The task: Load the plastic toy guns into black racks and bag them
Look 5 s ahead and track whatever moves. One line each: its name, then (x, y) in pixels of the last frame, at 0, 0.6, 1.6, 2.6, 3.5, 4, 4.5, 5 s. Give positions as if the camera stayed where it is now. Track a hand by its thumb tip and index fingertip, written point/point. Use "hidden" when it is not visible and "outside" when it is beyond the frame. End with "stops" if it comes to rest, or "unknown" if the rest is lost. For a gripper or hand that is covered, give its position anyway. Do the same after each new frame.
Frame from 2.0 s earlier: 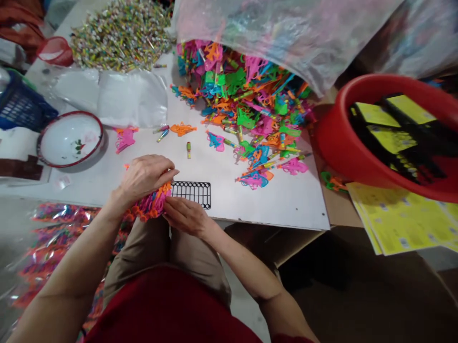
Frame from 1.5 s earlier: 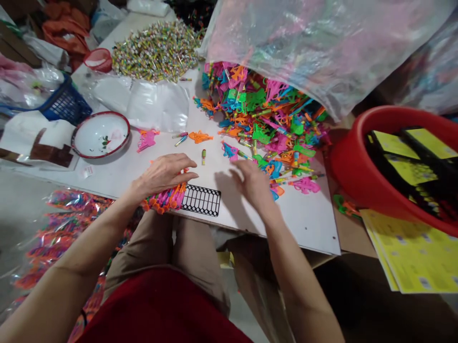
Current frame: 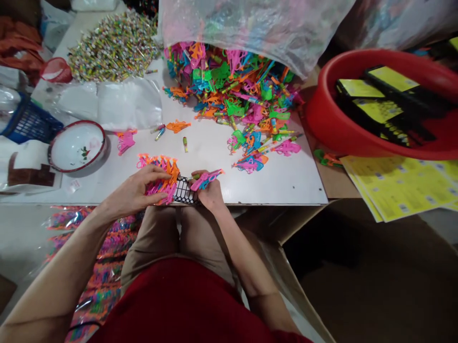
black plastic rack with toy guns: (175, 189) (178, 190) (178, 184) (180, 181) (179, 183) stops
blue and pink toy gun: (205, 180) (181, 175) (176, 167) (179, 165) (178, 164) (179, 162) (176, 165) hidden
green toy gun: hidden hidden (200, 179) (179, 185) (179, 186) (179, 184) (176, 187) (177, 189)
pink and orange toy gun: hidden hidden hidden hidden (205, 156) (193, 169) (182, 173) (184, 173)
left hand: (169, 194)/(171, 180) (166, 195)/(178, 179) (170, 185)/(179, 166) (174, 185)/(176, 165) (173, 185)/(175, 164) (172, 186)/(176, 164) (169, 188)/(177, 166) (185, 177)/(188, 172)
right hand: (189, 181)/(186, 176) (180, 182)/(179, 179) (190, 183)/(186, 182) (209, 165)/(203, 162) (201, 172)/(199, 171) (189, 175)/(182, 171) stops

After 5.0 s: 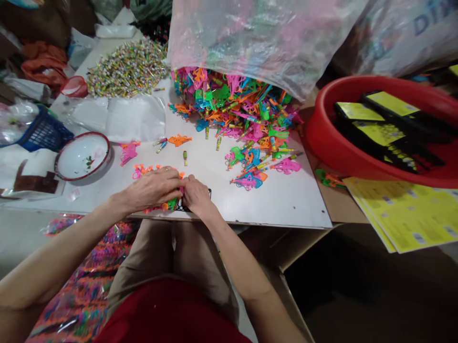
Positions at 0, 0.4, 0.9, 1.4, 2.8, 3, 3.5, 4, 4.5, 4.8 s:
black plastic rack with toy guns: (174, 198) (174, 198) (170, 185) (166, 188) (161, 189) (166, 188) stops
green toy gun: (172, 203) (172, 206) (168, 193) (168, 191) (164, 188) (168, 191) (167, 190) stops
pink and orange toy gun: (182, 186) (181, 191) (172, 177) (172, 175) (167, 174) (171, 175) (170, 173) (169, 174) (168, 172) (171, 178)
blue and orange toy gun: hidden hidden hidden (218, 134) (190, 175) (177, 188) (171, 188) (186, 184) (172, 193) (173, 195)
left hand: (180, 191)/(184, 186) (180, 195)/(186, 181) (172, 181)/(176, 171) (172, 177)/(173, 169) (171, 177)/(173, 167) (172, 177)/(173, 167) (171, 177)/(172, 166) (171, 177)/(173, 166) (172, 178)/(173, 164) (174, 189)/(174, 170)
right hand: (185, 189)/(182, 185) (189, 187)/(187, 185) (228, 126)/(225, 122) (227, 142)/(225, 134) (183, 191)/(185, 187) (176, 196)/(175, 194) (171, 199)/(173, 197) (177, 196)/(177, 195) (173, 197)/(173, 196) (174, 204)/(176, 201)

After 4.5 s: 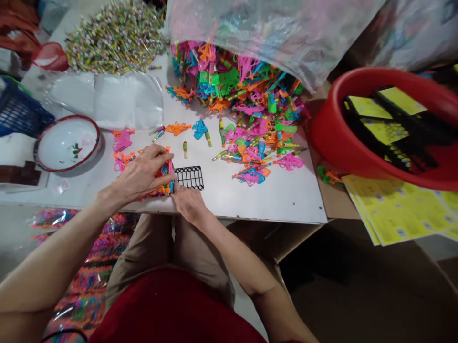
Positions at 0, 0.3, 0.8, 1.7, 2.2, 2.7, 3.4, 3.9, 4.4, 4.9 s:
black plastic rack with toy guns: (165, 182) (168, 185) (173, 182) (172, 182) (175, 180) (171, 183) (168, 188) (166, 184) (169, 198) (170, 194)
pink and orange toy gun: (170, 167) (173, 174) (176, 177) (175, 174) (177, 171) (174, 175) (174, 175) (174, 173) hidden hidden
blue and orange toy gun: (172, 188) (173, 190) (176, 190) (173, 191) (176, 196) (175, 197) (178, 192) (178, 189) hidden hidden
blue toy gun: (200, 130) (200, 130) (200, 130) (200, 130) (200, 130) (200, 130) (198, 172) (178, 167) (179, 176) (174, 184)
left hand: (175, 174)/(175, 158) (177, 186)/(177, 165) (175, 184)/(178, 170) (175, 188)/(181, 163) (173, 181)/(184, 161) (175, 187)/(179, 163) (178, 185)/(178, 164) (174, 179)/(177, 164) (189, 186)/(185, 175) (180, 191)/(185, 176)
right hand: (174, 192)/(173, 190) (174, 199)/(176, 196) (175, 201)/(177, 198) (176, 201)/(174, 201) (176, 201)/(173, 181) (184, 197)/(175, 182) (188, 175)/(186, 169) (180, 174)/(177, 172) (177, 174)/(175, 169) (178, 179)/(177, 176)

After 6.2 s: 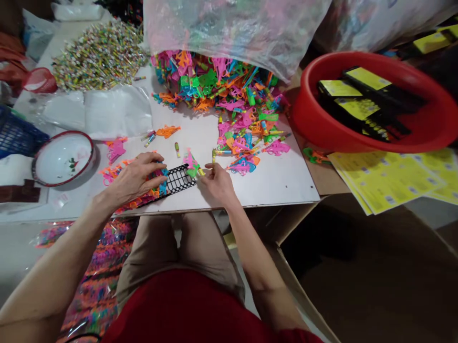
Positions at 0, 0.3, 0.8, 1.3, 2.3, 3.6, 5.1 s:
black plastic rack with toy guns: (157, 188) (155, 187) (157, 177) (162, 179) (165, 174) (153, 181) (156, 181)
blue toy gun: (163, 178) (164, 178) (168, 164) (174, 163) (175, 157) (161, 161) (165, 157)
green and pink toy gun: (193, 168) (194, 181) (167, 184) (162, 187) (162, 191) (165, 182) (167, 186)
left hand: (167, 176)/(167, 168) (167, 177)/(168, 168) (167, 178)/(167, 167) (164, 176)/(170, 173) (161, 176)/(169, 175) (160, 179)/(165, 180) (160, 179)/(166, 179)
right hand: (198, 173)/(201, 164) (174, 188)/(176, 188) (176, 192)/(170, 192) (173, 190)/(169, 192) (173, 197)/(162, 180) (220, 112)/(216, 115) (168, 170)/(165, 170)

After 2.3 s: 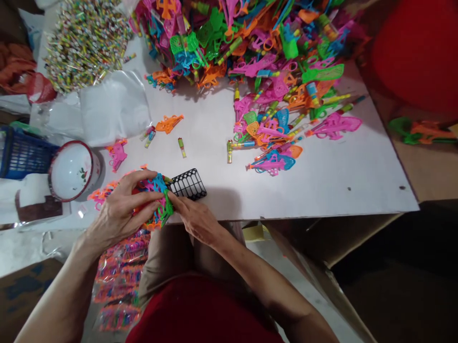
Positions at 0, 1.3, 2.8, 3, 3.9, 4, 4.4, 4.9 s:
black plastic rack with toy guns: (159, 196) (146, 206) (148, 208) (149, 210) (147, 214) (146, 215) (143, 212) (141, 211)
blue toy gun: (160, 183) (153, 188) (150, 185) hidden hidden hidden hidden hidden
green and pink toy gun: (165, 207) (161, 206) (162, 213) (162, 214) (160, 216) (160, 216) (159, 216) (156, 215)
pink toy gun with orange tip: hidden hidden (162, 181) (164, 187) (160, 195) (160, 195) (160, 195) (157, 198)
green and pink toy gun: hidden hidden (232, 139) (232, 139) (224, 133) (216, 119) (179, 208) (166, 210)
left hand: (154, 200)/(164, 197) (152, 205)/(162, 201) (151, 206)/(161, 202) (151, 208)/(162, 204) (151, 209)/(159, 204) (152, 210)/(159, 205) (151, 210)/(158, 205) (153, 207)/(160, 189)
right hand: (180, 211)/(164, 194) (231, 89)/(227, 94) (169, 181)/(167, 181) (170, 182)/(167, 180) (250, 117)/(246, 122) (233, 133)/(229, 134) (181, 208)/(179, 208) (184, 209)/(179, 209)

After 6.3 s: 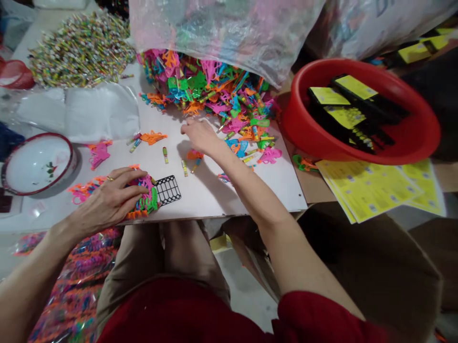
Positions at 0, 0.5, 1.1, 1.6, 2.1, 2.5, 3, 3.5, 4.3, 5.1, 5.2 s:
black plastic rack with toy guns: (136, 198) (133, 198) (131, 198) (135, 198) (133, 197) (131, 201) (130, 199) (122, 205) (126, 198) (135, 200) (134, 200)
green and pink toy gun: (152, 199) (152, 199) (148, 200) (155, 199) (152, 197) (148, 204) (144, 204) (132, 210) (139, 202) hidden hidden
orange and pink toy gun: (195, 155) (185, 151) (157, 181) (153, 181) (151, 182) (151, 184) (152, 182) (144, 184) (149, 182) stops
pink toy gun: hidden hidden hidden hidden (198, 155) (199, 153) (200, 191) (197, 191) (165, 193) (155, 194) (154, 195)
left hand: (137, 194)/(147, 192) (137, 194)/(148, 192) (136, 196)/(149, 193) (133, 200)/(148, 195) (133, 198)/(146, 194) (134, 198)/(146, 195) (134, 197)/(145, 195) (136, 195)/(146, 195) (134, 195)/(146, 194) (128, 200)/(151, 193) (129, 199)/(151, 193)
right hand: (192, 138)/(188, 137) (193, 160)/(193, 153) (160, 180)/(155, 181) (188, 165)/(182, 161) (206, 163)/(201, 162) (208, 168)/(209, 167) (207, 204)/(209, 198) (213, 197)/(213, 196) (165, 203)/(161, 204) (236, 172)/(230, 167) (252, 166)/(245, 163)

